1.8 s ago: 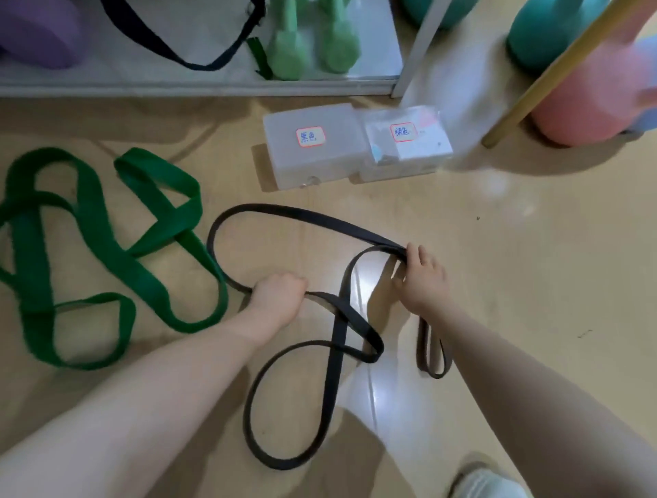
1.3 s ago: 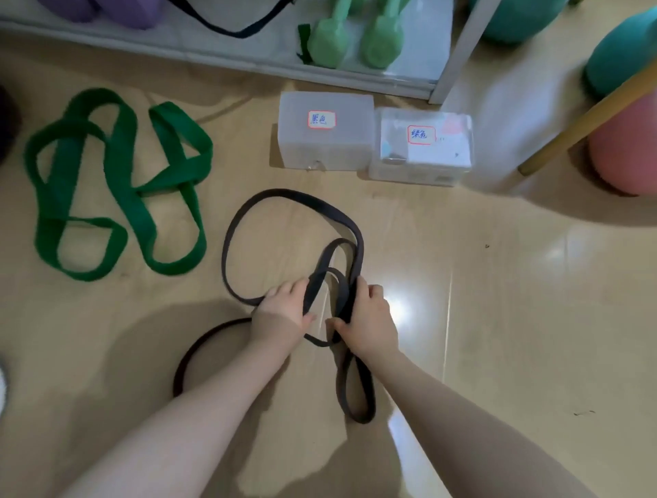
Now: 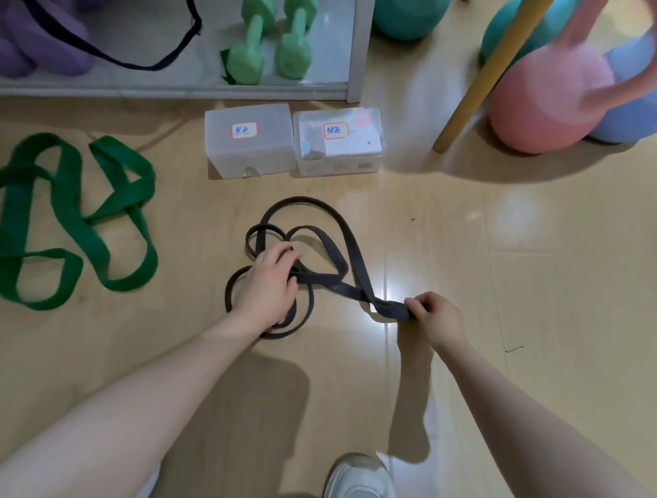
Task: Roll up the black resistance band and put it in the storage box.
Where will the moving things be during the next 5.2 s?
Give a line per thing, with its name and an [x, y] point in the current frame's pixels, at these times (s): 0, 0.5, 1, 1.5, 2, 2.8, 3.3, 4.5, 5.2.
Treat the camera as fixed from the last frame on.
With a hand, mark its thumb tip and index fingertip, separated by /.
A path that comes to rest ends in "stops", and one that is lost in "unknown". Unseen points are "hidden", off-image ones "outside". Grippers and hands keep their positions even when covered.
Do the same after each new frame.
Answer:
black resistance band: [313, 269] [303, 260] [306, 259] [287, 177] hidden hidden hidden hidden hidden
left hand: [294, 272]/[298, 244] [347, 283]/[355, 257] [346, 232]/[357, 227] [344, 114]/[347, 88] unknown
right hand: [409, 299]/[410, 309] [383, 267]/[375, 261] [398, 224]/[396, 226] [393, 203]/[391, 182] unknown

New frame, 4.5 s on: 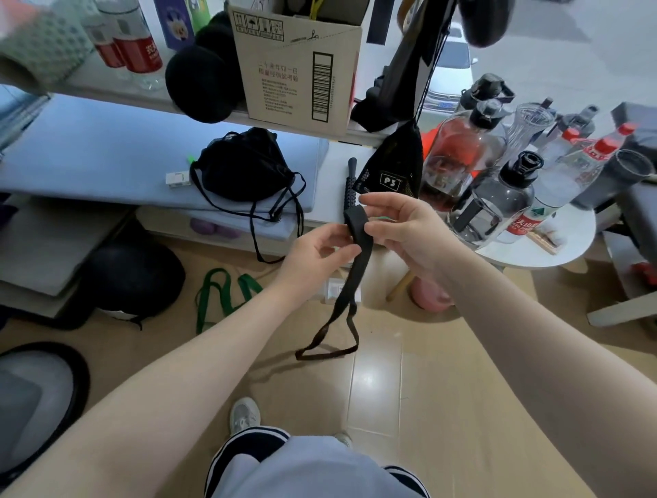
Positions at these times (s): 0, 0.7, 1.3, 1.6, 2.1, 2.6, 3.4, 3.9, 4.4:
black resistance band: [349, 282] [379, 270] [304, 247] [256, 194] [280, 249] [314, 247] [234, 195] [256, 192] [255, 211]
left hand: [357, 245]/[360, 231] [392, 222]/[394, 205] [311, 218]/[316, 206] [262, 170]/[263, 155] [264, 258]/[264, 252] [326, 261]/[327, 257] [188, 129]/[201, 125] [229, 129]/[246, 137] [252, 206]/[258, 202]
right hand: [364, 229]/[358, 200] [402, 206]/[388, 190] [340, 179]/[325, 159] [293, 137]/[276, 124] [303, 230]/[293, 225] [314, 230]/[304, 225] [245, 205]/[231, 205] [265, 219]/[256, 217] [249, 168]/[241, 179]

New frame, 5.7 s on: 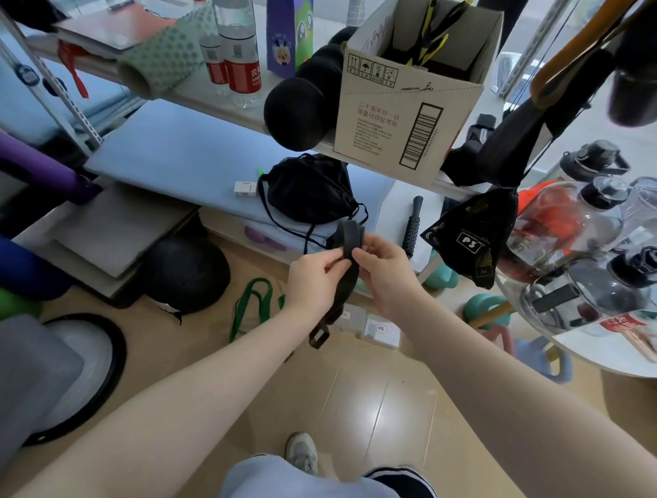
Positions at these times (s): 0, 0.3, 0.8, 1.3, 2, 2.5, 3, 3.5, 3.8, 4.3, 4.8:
black resistance band: [345, 272] [352, 279] [350, 283] [347, 299] [342, 299] [333, 288] [292, 311] [305, 291] [325, 285] [324, 289] [308, 265]
left hand: [346, 257]/[350, 244] [344, 224]/[351, 227] [344, 201]/[360, 205] [342, 281]/[347, 270] [357, 258]/[361, 256] [326, 250]/[325, 247] [283, 270]/[282, 275] [285, 256]/[283, 262] [310, 271]/[317, 275] [309, 281]/[316, 272] [292, 280]/[289, 268]
right hand: [353, 250]/[343, 238] [352, 274]/[346, 257] [358, 291]/[343, 291] [352, 260]/[345, 270] [376, 241]/[355, 244] [354, 269]/[353, 266] [305, 283]/[305, 279] [296, 279]/[295, 279] [318, 252]/[317, 255] [319, 245]/[316, 244] [315, 249]/[307, 249]

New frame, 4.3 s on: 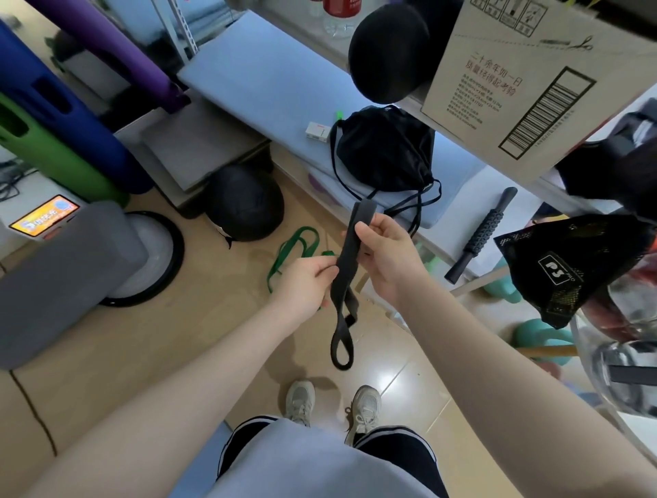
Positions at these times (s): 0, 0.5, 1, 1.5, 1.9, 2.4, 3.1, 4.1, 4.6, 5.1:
black resistance band: [347, 277] [338, 246] [324, 291] [312, 266] [320, 296] [318, 321] [315, 305] [317, 307] [308, 277] [301, 274]
left hand: [334, 264]/[346, 255] [315, 257]/[318, 242] [312, 247]/[314, 244] [299, 243]/[299, 241] [285, 239]/[286, 240] [308, 281]/[314, 276] [307, 288]/[314, 286] [292, 268]/[294, 266] [262, 249]/[262, 249] [259, 253]/[259, 253]
right hand: [356, 228]/[354, 225] [351, 231]/[343, 228] [336, 286]/[319, 282] [329, 270]/[312, 256] [304, 282]/[296, 268] [309, 269]/[304, 269] [297, 271]/[317, 276] [331, 281]/[321, 303] [356, 285]/[351, 281] [361, 285]/[365, 281]

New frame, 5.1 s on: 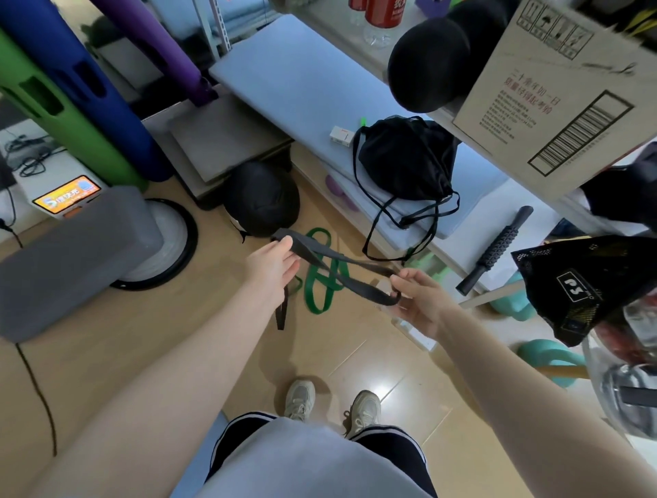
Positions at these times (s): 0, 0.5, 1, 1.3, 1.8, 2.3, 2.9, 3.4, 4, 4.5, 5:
black resistance band: [331, 267] [335, 276] [338, 269] [348, 284] [316, 245] [297, 206] [314, 303] [333, 319] [342, 324] [340, 324] [343, 330]
left hand: [293, 242]/[290, 243] [308, 242]/[306, 240] [328, 239]/[333, 234] [331, 241]/[334, 240] [287, 207]/[288, 194] [279, 187]/[282, 197] [347, 350]/[356, 350] [384, 369]/[384, 376] [395, 368]/[395, 363] [384, 390]/[386, 382] [378, 365]/[382, 362]
right hand: [388, 283]/[393, 279] [381, 290]/[383, 299] [331, 254]/[329, 251] [341, 273]/[334, 276] [353, 273]/[339, 273] [334, 243]/[330, 235] [357, 350]/[357, 343] [396, 373]/[393, 366] [398, 370]/[402, 366] [396, 380]/[396, 378] [398, 386]/[396, 383]

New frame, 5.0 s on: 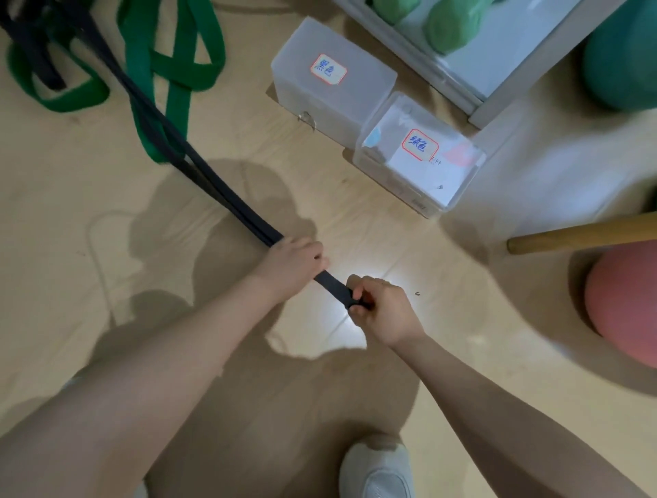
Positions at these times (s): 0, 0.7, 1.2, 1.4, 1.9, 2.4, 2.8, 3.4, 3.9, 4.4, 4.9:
black resistance band: [195, 175] [221, 167] [215, 156] [207, 148] [161, 97] [128, 61] [150, 70] [178, 183] [275, 224] [225, 250] [246, 257]
green resistance band: [144, 67] [144, 67] [144, 67] [144, 67] [144, 67] [144, 67] [133, 41] [126, 45] stops
left hand: [312, 264]/[324, 256] [324, 262]/[330, 238] [303, 242]/[326, 221] [285, 238]/[308, 226] [223, 178]/[242, 156] [90, 57]/[125, 24] [124, 62]/[143, 60] [112, 128]/[131, 132] [219, 213]/[235, 211] [282, 294]/[313, 274] [406, 297]/[411, 283]
right hand: [361, 308]/[356, 301] [396, 308]/[391, 302] [393, 307]/[391, 303] [388, 302]/[387, 298] [267, 193]/[267, 166] [178, 138]/[190, 118] [207, 142]/[213, 126] [261, 179]/[256, 171] [362, 224]/[358, 217] [373, 266]/[361, 261] [410, 297]/[394, 286]

